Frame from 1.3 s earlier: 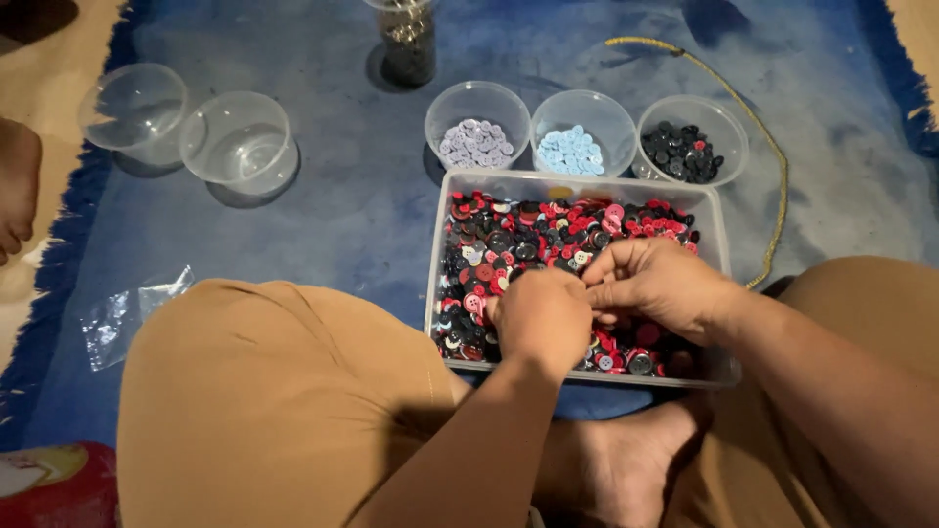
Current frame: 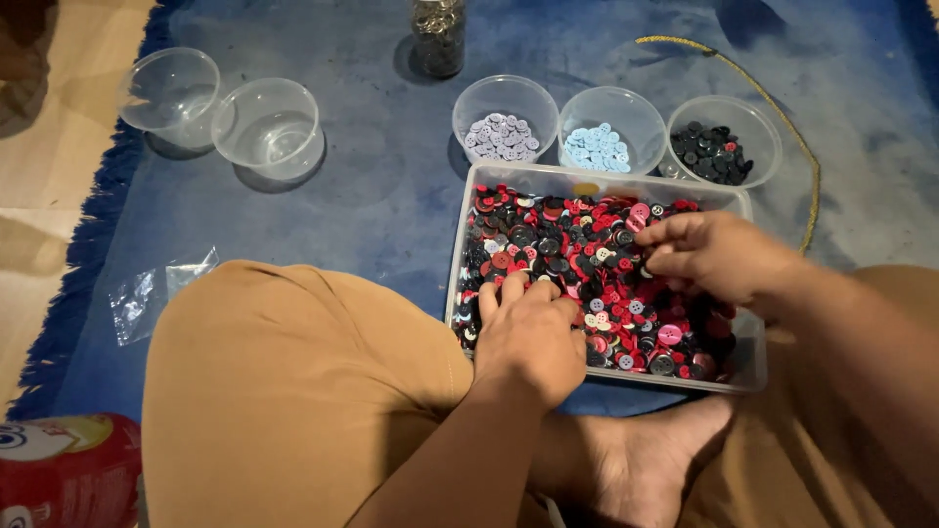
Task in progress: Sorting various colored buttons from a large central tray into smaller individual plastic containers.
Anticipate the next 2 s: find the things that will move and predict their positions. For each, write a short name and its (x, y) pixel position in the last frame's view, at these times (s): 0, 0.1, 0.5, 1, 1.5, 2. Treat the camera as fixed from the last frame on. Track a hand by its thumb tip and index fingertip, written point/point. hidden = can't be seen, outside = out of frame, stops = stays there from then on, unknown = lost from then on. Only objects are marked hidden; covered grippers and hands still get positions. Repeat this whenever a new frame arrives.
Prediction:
black button: (641, 252) (644, 262) (710, 216) hidden hidden hidden
black button: hidden hidden hidden (653, 267) (720, 168) hidden
right hand: (657, 267)/(639, 245) (665, 271)/(646, 258) (718, 206)/(708, 194) (648, 295)/(651, 281) (716, 184)/(736, 147) (625, 294)/(628, 289)

